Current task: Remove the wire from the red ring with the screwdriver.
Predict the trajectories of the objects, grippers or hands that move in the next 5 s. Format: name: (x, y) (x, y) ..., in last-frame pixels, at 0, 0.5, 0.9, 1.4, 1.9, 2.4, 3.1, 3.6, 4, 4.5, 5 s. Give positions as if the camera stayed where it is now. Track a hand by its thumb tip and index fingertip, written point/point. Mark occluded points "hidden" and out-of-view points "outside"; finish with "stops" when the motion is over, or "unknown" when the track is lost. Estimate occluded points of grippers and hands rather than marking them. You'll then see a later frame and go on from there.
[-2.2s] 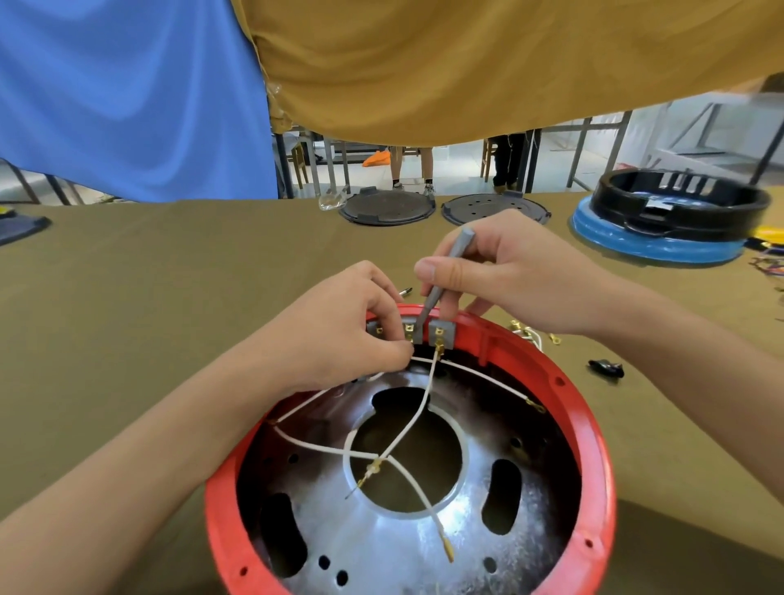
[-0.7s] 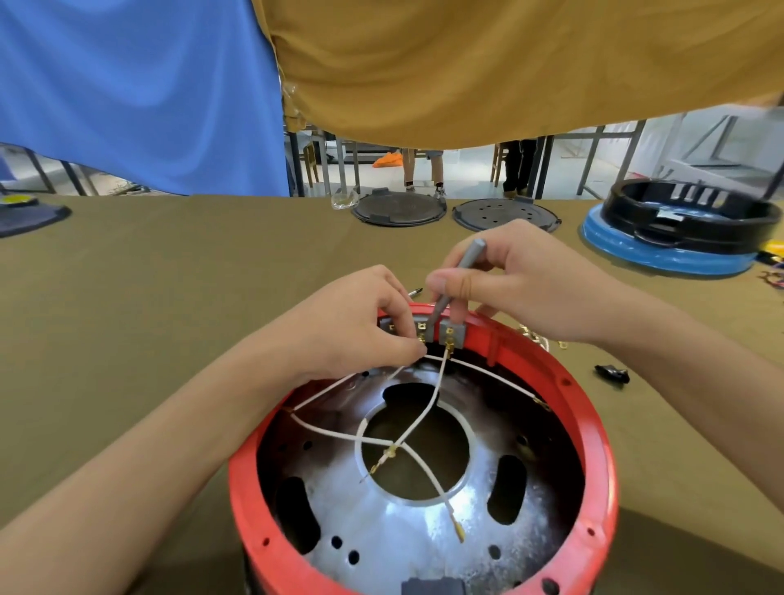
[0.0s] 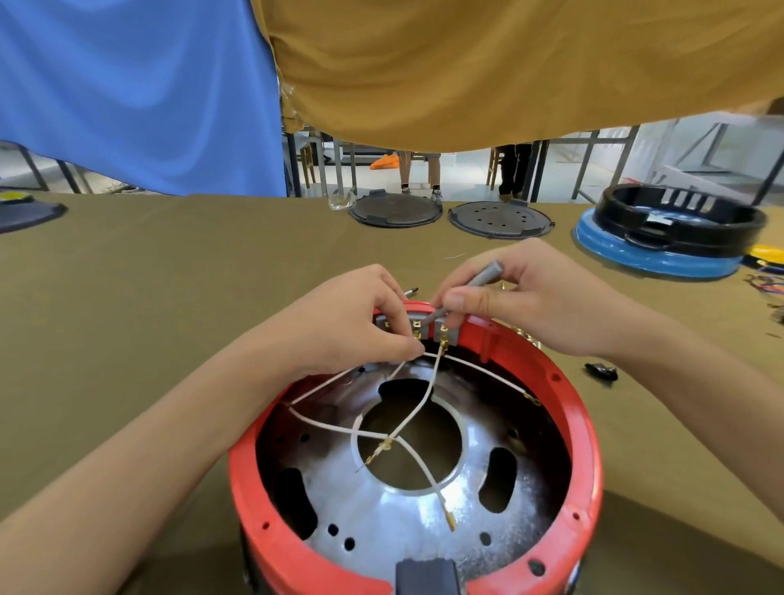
gray metal screwdriver: (467, 290) (457, 281) (461, 287) (461, 284) (461, 289) (467, 289) (464, 289) (462, 291) (451, 293) (473, 280) (465, 285)
left hand: (425, 351)/(410, 358) (425, 345)/(410, 352) (408, 338)/(407, 311) (405, 334)/(404, 305) (405, 333)/(405, 306) (405, 334)/(405, 308) (406, 335)/(405, 306) (405, 333)/(404, 306) (405, 334)/(404, 307) (437, 331)/(406, 337) (419, 338)/(405, 350)
right hand: (439, 291)/(437, 311) (437, 264)/(434, 294) (434, 278)/(436, 307) (437, 263)/(434, 298) (445, 274)/(434, 302) (452, 280)/(442, 300) (441, 284)/(435, 304) (439, 285)/(434, 305) (431, 267)/(434, 308) (459, 248)/(453, 284) (441, 265)/(447, 295)

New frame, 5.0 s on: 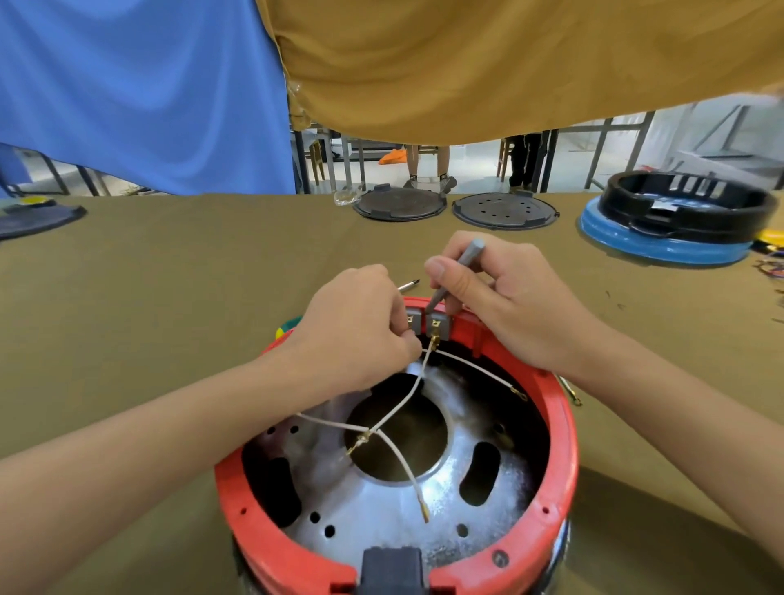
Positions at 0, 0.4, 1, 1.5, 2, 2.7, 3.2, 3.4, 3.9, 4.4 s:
gray metal screwdriver: (456, 274) (455, 275) (444, 284) (445, 274) (440, 281) (447, 278) stops
right hand: (432, 255)/(440, 284) (430, 256)/(442, 284) (419, 273)/(427, 298) (422, 249)/(422, 291) (416, 264)/(426, 295) (427, 257)/(427, 292) (427, 254)/(426, 292) (428, 254)/(426, 294) (419, 256)/(422, 292) (423, 252)/(426, 287)

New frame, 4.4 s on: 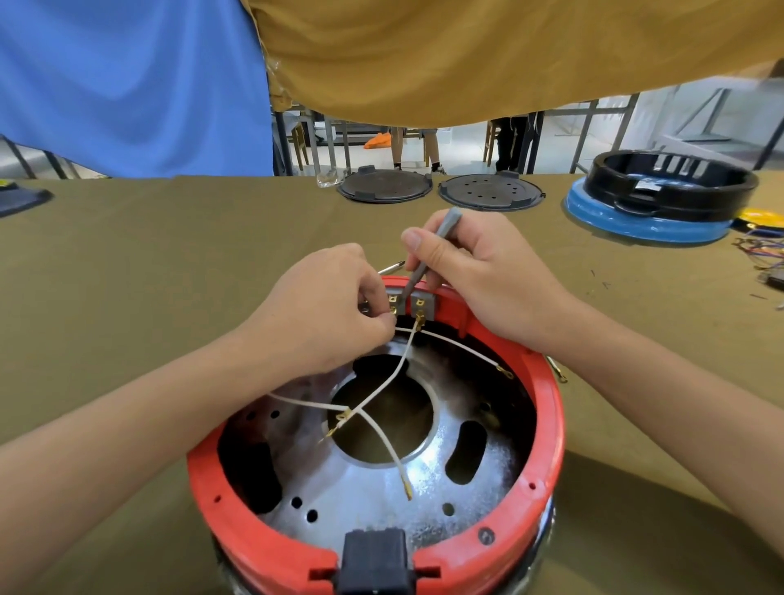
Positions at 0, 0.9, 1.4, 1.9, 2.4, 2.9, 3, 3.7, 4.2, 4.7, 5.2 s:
gray metal screwdriver: (430, 254) (429, 251) (435, 251) (442, 225) (428, 232) (486, 201) (504, 209) (521, 252) (489, 218) (452, 262) (451, 258)
short white wire: hidden hidden (398, 319) (398, 288) (395, 278) (434, 240) (462, 242) (500, 276) hidden hidden hidden
left hand: (398, 313)/(394, 326) (396, 312)/(386, 324) (396, 322)/(393, 330) (411, 300)/(405, 297) (403, 292)/(393, 293) (369, 247)/(372, 253) (365, 268)/(363, 255) (389, 288)/(396, 282) (384, 287)/(388, 287) (419, 334)/(416, 331) (421, 327)/(424, 328)
right hand: (406, 227)/(409, 265) (405, 226)/(406, 268) (416, 213)/(415, 269) (442, 197)/(423, 228) (400, 274)/(408, 243) (458, 232)/(468, 200) (479, 235)/(486, 206) (508, 282)/(500, 267) (477, 209)/(469, 226) (416, 266)/(432, 287) (418, 259)/(435, 281)

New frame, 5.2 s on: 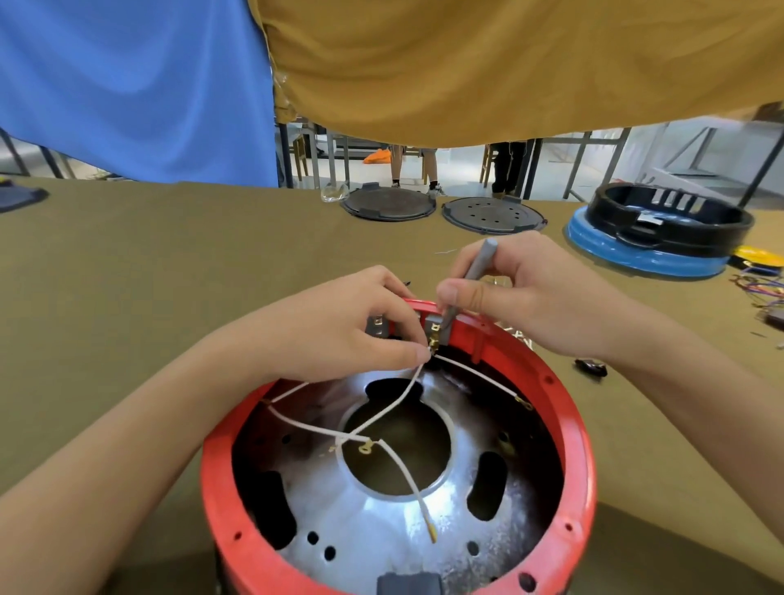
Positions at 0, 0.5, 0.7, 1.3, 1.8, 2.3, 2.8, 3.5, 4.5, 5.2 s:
gray metal screwdriver: (468, 287) (467, 299) (469, 287) (469, 289) (469, 290) (468, 289) (495, 228) (492, 218) (477, 240) (435, 324)
cooker base with red ring: (398, 460) (398, 460) (398, 460) (398, 460) (398, 460) (398, 460) (398, 460) (398, 460) (398, 460) (407, 446)
long white wire: (394, 404) (399, 410) (389, 407) (380, 410) (370, 408) (350, 377) (370, 360) (419, 290) hidden hidden
left hand: (435, 356)/(436, 356) (450, 346)/(433, 351) (448, 347)/(433, 353) (444, 348)/(432, 353) (442, 348)/(433, 352) (437, 350)/(435, 355) (435, 292)/(426, 305) (413, 262)/(429, 270) (375, 312)/(398, 301) (369, 312)/(382, 302)
right hand: (435, 287)/(450, 309) (434, 310)/(440, 319) (437, 284)/(449, 305) (436, 295)/(445, 310) (439, 293)/(444, 307) (441, 274)/(441, 303) (482, 216)/(466, 243) (474, 237)/(490, 222) (481, 250)/(479, 235) (421, 333)/(410, 342)

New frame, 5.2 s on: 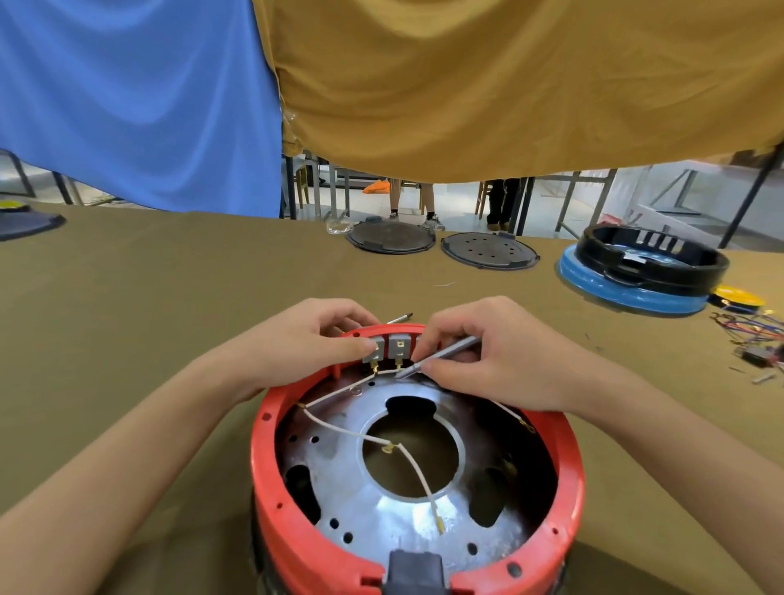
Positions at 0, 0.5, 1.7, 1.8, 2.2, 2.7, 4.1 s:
gray metal screwdriver: (439, 356) (441, 344) (430, 336) (427, 330) (434, 346) (430, 326) (428, 333)
cooker base with red ring: (416, 466) (431, 473) (412, 491) stops
left hand: (377, 343)/(389, 333) (369, 356)/(387, 331) (401, 387)/(392, 385) (398, 387)/(393, 386) stops
right hand: (426, 364)/(416, 371) (425, 356)/(422, 360) (392, 353)/(400, 364) (391, 344)/(402, 354) (403, 368)/(406, 358) (398, 336)/(416, 344) (395, 348)/(406, 347)

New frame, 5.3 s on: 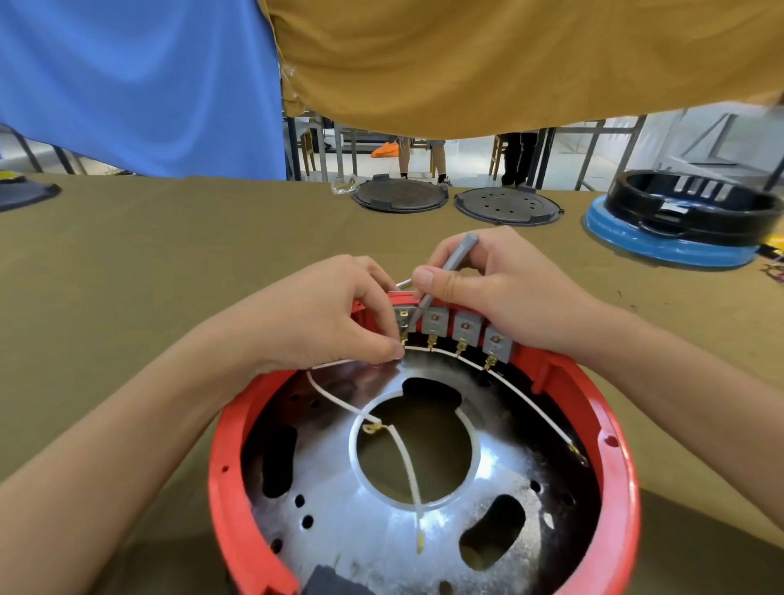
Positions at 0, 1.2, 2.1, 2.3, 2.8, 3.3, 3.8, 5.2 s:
right hand: (407, 271)/(422, 296) (401, 288)/(418, 304) (406, 283)/(418, 302) (406, 274)/(417, 297) (416, 267)/(418, 297) (412, 270)/(415, 301) (404, 308)/(408, 309) (418, 261)/(412, 302)

